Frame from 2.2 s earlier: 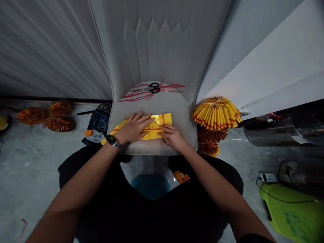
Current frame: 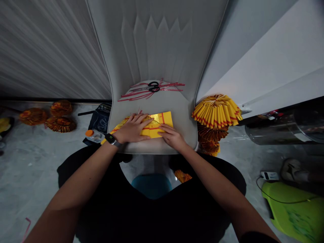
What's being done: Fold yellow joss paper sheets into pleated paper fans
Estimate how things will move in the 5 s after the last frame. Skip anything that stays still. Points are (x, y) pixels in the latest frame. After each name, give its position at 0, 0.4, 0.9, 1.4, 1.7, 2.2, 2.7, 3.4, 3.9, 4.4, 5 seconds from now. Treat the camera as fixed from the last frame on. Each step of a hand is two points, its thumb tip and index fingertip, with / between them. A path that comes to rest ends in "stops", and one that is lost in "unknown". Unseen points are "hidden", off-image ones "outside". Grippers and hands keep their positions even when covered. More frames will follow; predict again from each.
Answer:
right hand: (162, 134)/(156, 134) (164, 133)/(157, 134) (163, 135)/(157, 136) (161, 133)/(153, 130) (159, 135)/(152, 133) (158, 138)/(151, 134) (157, 138)/(152, 135) (169, 124)/(166, 121) (162, 130)/(158, 129) (160, 136)/(156, 137) (160, 136)/(157, 138)

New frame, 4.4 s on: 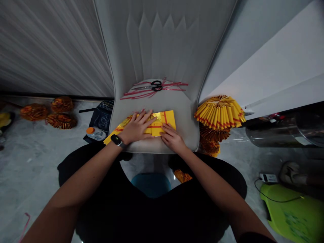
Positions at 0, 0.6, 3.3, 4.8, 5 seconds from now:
right hand: (162, 136)/(158, 136) (162, 136)/(159, 137) (162, 154)/(159, 156) (179, 121)/(178, 126) (169, 126)/(171, 125)

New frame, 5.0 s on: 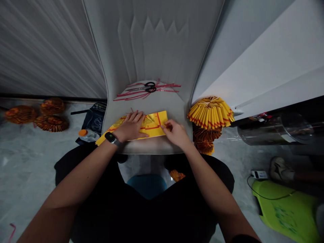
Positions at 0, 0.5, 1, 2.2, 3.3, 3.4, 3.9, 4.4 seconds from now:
left hand: (148, 135)/(145, 115) (137, 110)/(139, 108) (129, 114)/(130, 112) (145, 121)/(150, 120) (148, 130)/(149, 118) (148, 130)/(148, 118) (148, 130)/(149, 118) (149, 132)/(148, 117)
right hand: (163, 126)/(165, 125) (149, 132)/(147, 131) (122, 156)/(124, 127) (159, 129)/(157, 123) (161, 133)/(157, 126) stops

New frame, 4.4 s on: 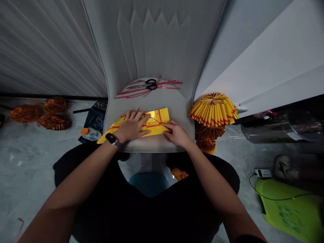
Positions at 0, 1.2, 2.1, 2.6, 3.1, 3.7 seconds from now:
left hand: (150, 130)/(150, 115) (150, 129)/(148, 116) (150, 129)/(145, 115) (149, 130)/(147, 115) (149, 128)/(147, 115) (125, 114)/(126, 110)
right hand: (164, 132)/(160, 123) (164, 132)/(161, 125) (156, 128)/(156, 122) (168, 135)/(169, 133) (161, 130)/(166, 130) (128, 155)/(123, 134)

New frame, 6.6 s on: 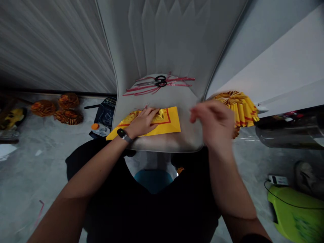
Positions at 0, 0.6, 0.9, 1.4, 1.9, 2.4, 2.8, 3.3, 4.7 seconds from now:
left hand: (158, 124)/(161, 110) (152, 120)/(158, 118) (155, 125)/(158, 118) (157, 128)/(157, 116) (158, 129)/(157, 114) (159, 129)/(158, 115) (159, 129)/(157, 115) (157, 129)/(154, 113) (157, 127)/(165, 121)

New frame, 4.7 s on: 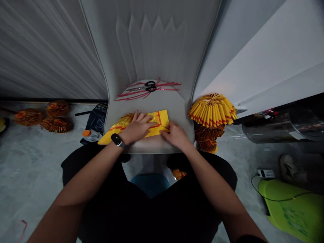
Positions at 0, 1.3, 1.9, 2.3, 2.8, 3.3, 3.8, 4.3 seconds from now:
left hand: (149, 130)/(156, 124) (116, 106)/(120, 120) (131, 119)/(134, 117) (128, 120)/(133, 116) (148, 119)/(153, 118) (146, 121)/(148, 116) (148, 124)/(148, 116) (145, 120)/(149, 119)
right hand: (161, 131)/(166, 128) (128, 152)/(126, 126) (133, 142)/(133, 131) (132, 149)/(129, 135) (133, 150)/(130, 137) (135, 150)/(132, 137) (163, 121)/(162, 115) (160, 137)/(153, 137)

